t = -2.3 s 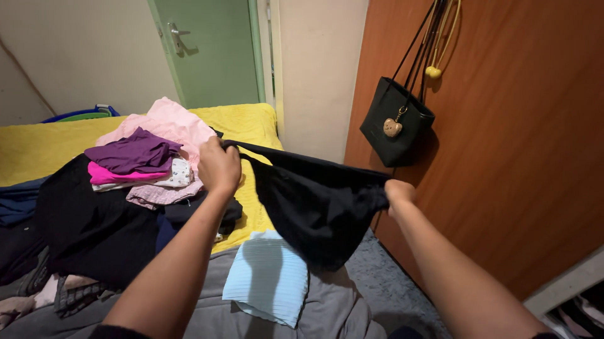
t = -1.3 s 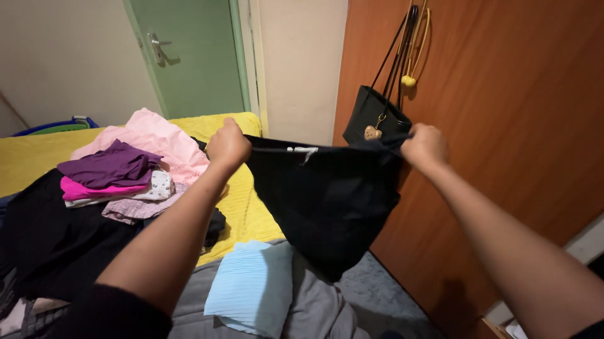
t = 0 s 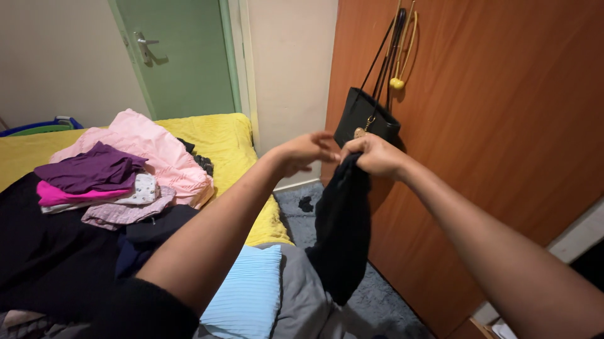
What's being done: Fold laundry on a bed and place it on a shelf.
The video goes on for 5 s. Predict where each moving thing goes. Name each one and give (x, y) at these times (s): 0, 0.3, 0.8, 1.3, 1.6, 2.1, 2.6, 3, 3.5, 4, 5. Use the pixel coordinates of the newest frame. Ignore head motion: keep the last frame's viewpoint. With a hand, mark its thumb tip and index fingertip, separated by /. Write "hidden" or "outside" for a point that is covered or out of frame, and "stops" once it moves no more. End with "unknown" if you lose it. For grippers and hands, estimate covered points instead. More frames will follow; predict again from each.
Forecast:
black sleeveless top: (343, 226) (338, 218) (339, 196) (344, 207) (357, 210) (344, 207) (348, 202) (348, 196) (350, 179) (339, 199) (333, 178)
left hand: (332, 154)/(330, 140) (329, 161)/(329, 160) (277, 133)/(281, 137) (283, 138)/(282, 132) (295, 138)/(302, 141) (286, 142)/(287, 129) (290, 144)/(295, 128) (291, 132)/(286, 132) (291, 88)/(301, 96) (296, 88)/(302, 94) (328, 75)/(335, 77)
right hand: (350, 164)/(344, 165) (362, 146)/(352, 138) (403, 127)/(404, 138) (412, 121)/(408, 115) (421, 110)/(418, 102) (421, 127)/(415, 116) (421, 129)/(412, 120) (420, 126)/(417, 123) (446, 105)/(442, 107) (404, 98)/(408, 102) (343, 134)/(360, 98)

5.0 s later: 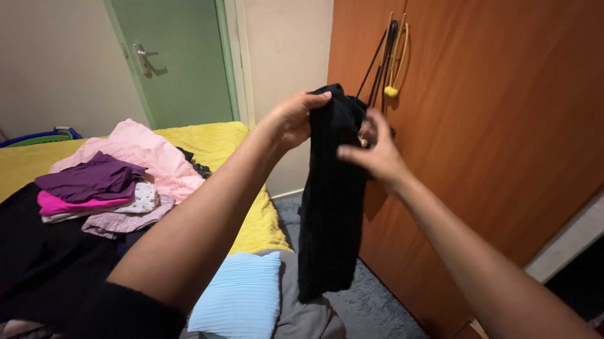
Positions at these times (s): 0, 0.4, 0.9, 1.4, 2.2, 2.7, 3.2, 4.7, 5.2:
black sleeveless top: (332, 193) (320, 209) (309, 217) (301, 236) (260, 278) (265, 294) (273, 270) (247, 259) (259, 280)
left hand: (329, 93)/(336, 94) (284, 105)/(294, 110) (296, 189)/(314, 195) (273, 175)/(280, 183) (219, 314)/(236, 281) outside/(233, 318) (250, 260)/(229, 249) (244, 283)/(236, 286) (240, 310)/(241, 310)
right hand: (343, 150)/(360, 115) (335, 199)/(320, 181) (322, 164)/(307, 163) (318, 172)/(307, 176) (301, 299)/(285, 280) (307, 326)/(299, 317) (298, 267)/(310, 260) (271, 249)/(269, 244) (279, 278)/(288, 257)

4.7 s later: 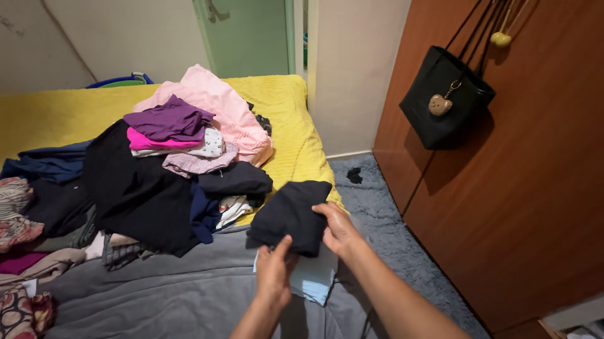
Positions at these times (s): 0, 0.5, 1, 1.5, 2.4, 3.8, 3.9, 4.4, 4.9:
black sleeveless top: (291, 218) (299, 238) stops
pink patterned garment with red trim: (199, 162) (199, 162) (199, 162) (199, 162) (199, 162) (199, 162) (196, 149) (150, 113) (259, 208)
left hand: (287, 239)/(279, 241) (280, 263)/(280, 263) (295, 238)/(287, 222) (295, 243)/(291, 223) (290, 230)/(286, 216) (195, 161)/(193, 163) (196, 160)/(192, 162) (199, 156)/(200, 151) (251, 219)/(250, 211)
right hand: (315, 211)/(312, 205) (319, 239)/(328, 220) (294, 253)/(304, 226) (294, 258)/(310, 230) (291, 247)/(300, 223) (266, 255)/(278, 228) (266, 256)/(278, 229) (273, 213)/(275, 209) (323, 191)/(285, 185)

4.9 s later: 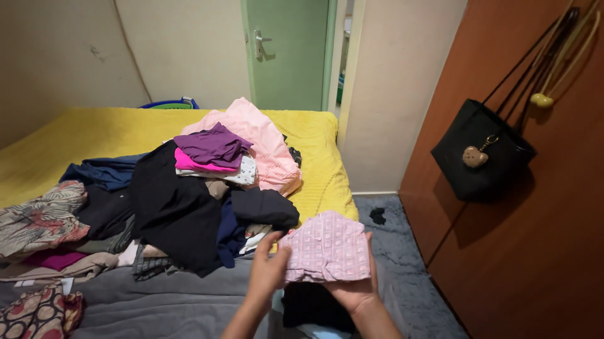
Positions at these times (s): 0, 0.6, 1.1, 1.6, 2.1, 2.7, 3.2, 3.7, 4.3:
pink patterned garment with red trim: (326, 249) (325, 284) (322, 284) (325, 283) (321, 283) (319, 294) (322, 291) (318, 286) (317, 283)
left hand: (287, 249)/(285, 239) (274, 262)/(292, 258) (276, 262)/(296, 260) (276, 262)/(293, 249) (275, 259)/(288, 242) (279, 269)/(278, 261) (287, 290)/(285, 282) (307, 318)/(309, 311) (296, 297)/(301, 291)
right hand: (369, 231)/(329, 219) (353, 257)/(334, 258) (346, 266)/(330, 265) (347, 272)/(334, 266) (344, 274)/(333, 265) (344, 280)/(342, 268) (344, 285)/(353, 267) (333, 302)/(325, 289) (327, 304)/(323, 304)

